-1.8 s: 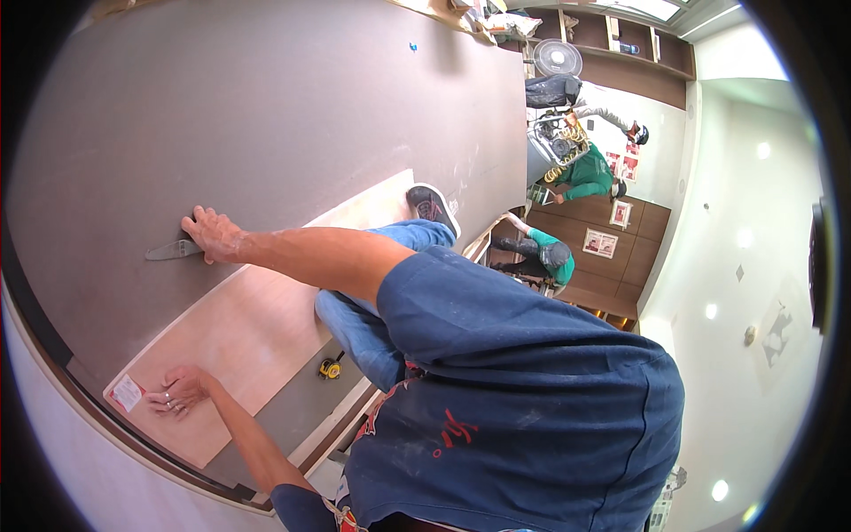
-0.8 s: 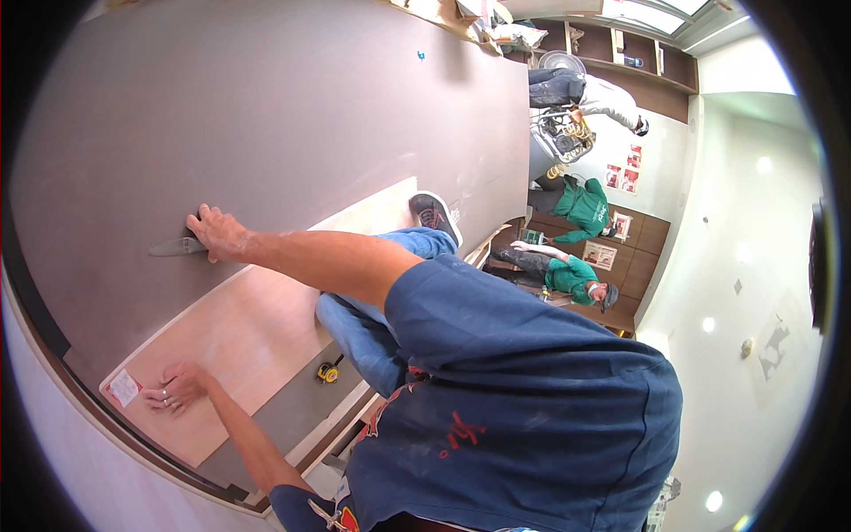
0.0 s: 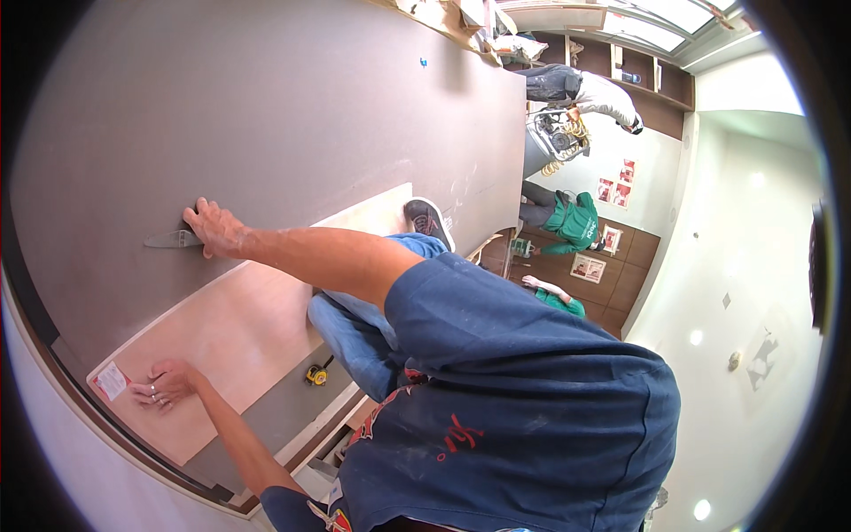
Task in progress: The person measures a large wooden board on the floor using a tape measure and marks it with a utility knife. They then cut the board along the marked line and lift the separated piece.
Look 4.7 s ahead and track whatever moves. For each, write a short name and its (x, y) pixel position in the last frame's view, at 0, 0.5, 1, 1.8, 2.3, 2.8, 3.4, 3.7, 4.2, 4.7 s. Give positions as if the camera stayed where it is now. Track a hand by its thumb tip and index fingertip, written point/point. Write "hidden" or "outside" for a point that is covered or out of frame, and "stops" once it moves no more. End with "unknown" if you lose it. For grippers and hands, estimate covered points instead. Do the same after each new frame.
yellow tape measure: (315, 375) (315, 375) (315, 375) (315, 375) (315, 375) (315, 375) (322, 344) (345, 287) (420, 323) (366, 325)
grey-handled knife: (177, 239) (177, 240) (177, 240) (185, 222) (188, 224) (181, 192) (273, 194) stops
left hand: (148, 372)/(132, 385) (149, 372)/(133, 386) (148, 372)/(132, 384) (148, 372)/(132, 384) (147, 368)/(129, 383) (273, 368)/(264, 382) (328, 336)/(299, 336) (353, 285)/(313, 281) (377, 308)/(371, 288) (339, 300)/(335, 296)
right hand: (210, 253)/(197, 220) (210, 254)/(196, 220) (209, 254)/(196, 220) (207, 248)/(192, 217) (207, 242)/(193, 205) (198, 205)/(188, 177) (306, 314)/(290, 308) (320, 280)/(317, 274) (418, 59)/(382, 40) outside

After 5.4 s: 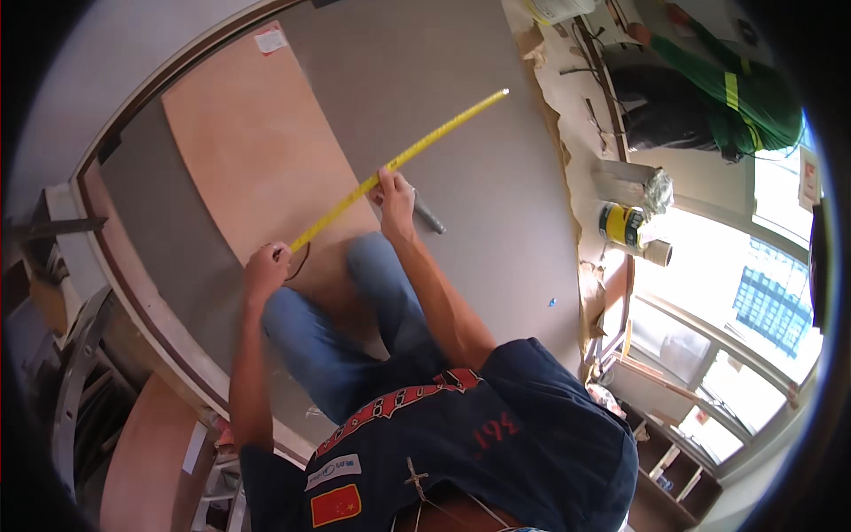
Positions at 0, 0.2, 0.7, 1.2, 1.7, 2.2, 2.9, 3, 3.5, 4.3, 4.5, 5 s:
yellow tape measure: (278, 255) (211, 275) (160, 295) (154, 292) (156, 289) (157, 287) (157, 287) (156, 289) (158, 291) (162, 297) stops
left hand: (283, 253)/(284, 254) (215, 278)/(217, 278) (164, 301)/(165, 302) (164, 287)/(162, 291) stops
right hand: (390, 169)/(382, 176) (451, 121)/(444, 124) (456, 104)/(452, 109) (471, 105)/(470, 110) (472, 105)/(472, 111) (471, 105)/(471, 111) (472, 105)/(471, 111) (472, 105)/(471, 111) (474, 105)/(473, 111) (465, 126)/(468, 133) (458, 138)/(463, 145) (452, 136)/(457, 145)

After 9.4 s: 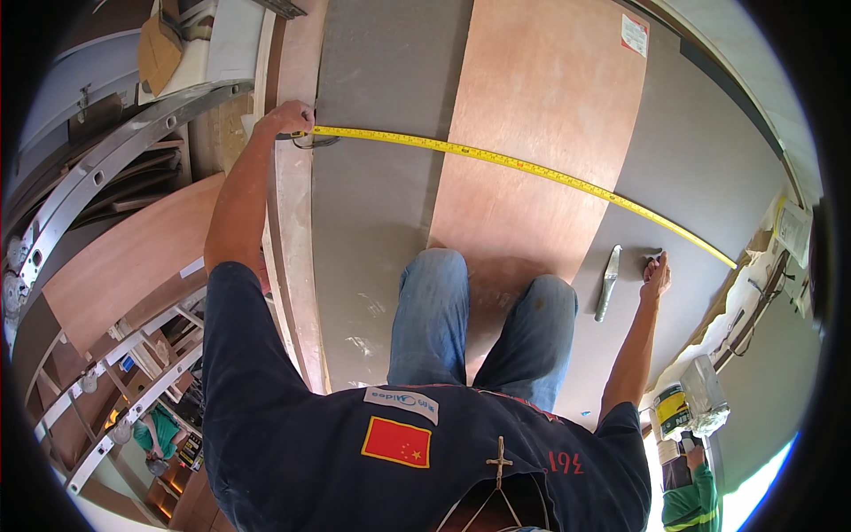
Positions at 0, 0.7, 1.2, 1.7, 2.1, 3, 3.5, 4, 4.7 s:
yellow tape measure: (300, 133) (293, 131) (300, 149) (465, 195) (565, 207) (512, 213) (498, 168) (503, 167) (506, 172)
left hand: (308, 127)/(307, 126) (302, 125)/(299, 125) (306, 162)/(310, 150) (483, 208)/(471, 183) (582, 224)/(570, 192) (530, 233)/(516, 195) (518, 178)/(501, 143) (518, 165)/(509, 141) (521, 169)/(512, 147)
right hand: (665, 252)/(659, 259) (661, 253)/(655, 259) (661, 163)/(672, 165) (603, 110)/(619, 103) (599, 107)/(616, 103) (598, 102)/(609, 99) (597, 106)/(614, 103) (587, 108)/(615, 99) (593, 114)/(621, 110)

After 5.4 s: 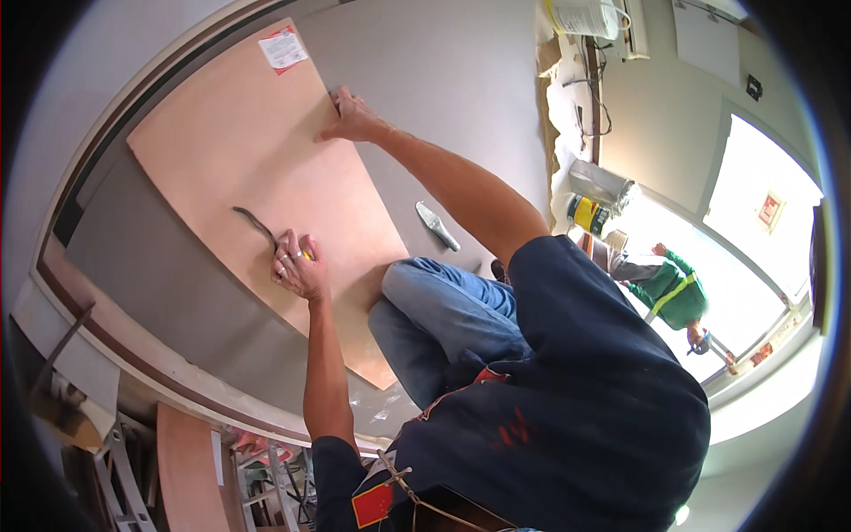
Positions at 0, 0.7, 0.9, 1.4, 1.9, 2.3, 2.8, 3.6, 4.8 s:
light plywood board with label: (295, 213) (295, 213) (295, 213) (295, 213) (336, 266) (361, 298) (344, 297) stops
yellow tape measure: (302, 254) (280, 269) (335, 335) (437, 326) (458, 341) (474, 352) hidden hidden hidden
large grey laminate sheet: (432, 246) (432, 246) (432, 246) (432, 246) (432, 246) (432, 246) (432, 246) (433, 260) (437, 264)
left hand: (308, 236)/(292, 231) (295, 261)/(283, 258) (341, 323)/(334, 327) (422, 338)/(416, 339) (431, 352)/(426, 347) (460, 356)/(457, 350) (473, 329)/(475, 324) (472, 324)/(473, 320) (468, 319)/(466, 315)
right hand: (318, 141)/(335, 100) (327, 88)/(322, 86) (307, 91)/(315, 89) (278, 62)/(265, 29) (264, 35)/(262, 18) (257, 130)/(249, 114) (279, 22)/(267, 0) (293, 16)/(280, 5) (308, 31)/(283, 1)

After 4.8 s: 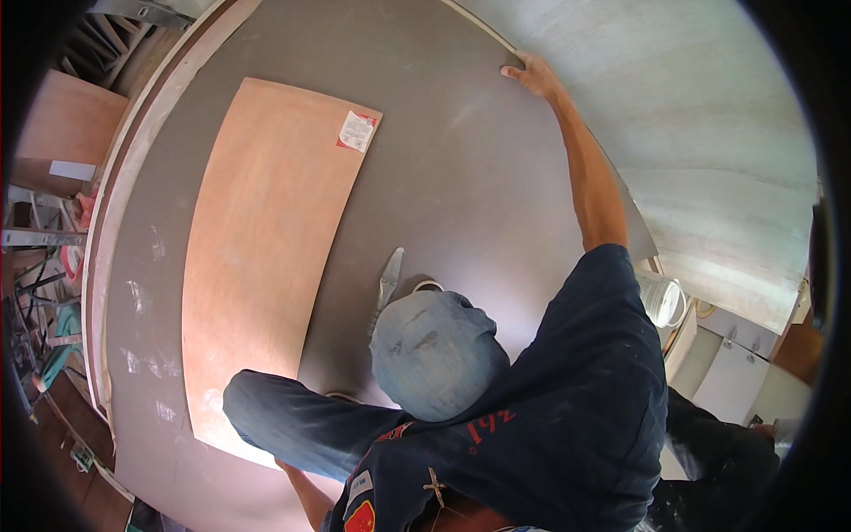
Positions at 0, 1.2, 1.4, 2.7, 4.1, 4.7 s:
light plywood board with label: (261, 253) (268, 254) (258, 256) (251, 278) (251, 288) (245, 293)
left hand: (287, 434)/(289, 432) (282, 438)/(281, 435) (284, 439)/(277, 436) (283, 446)/(275, 451) (282, 454)/(276, 454) (285, 461)/(281, 457)
right hand: (504, 70)/(512, 53) (501, 75)/(517, 61) (489, 72)/(505, 51) (364, 124)/(373, 96) (370, 119)/(377, 92) (357, 109)/(364, 93)

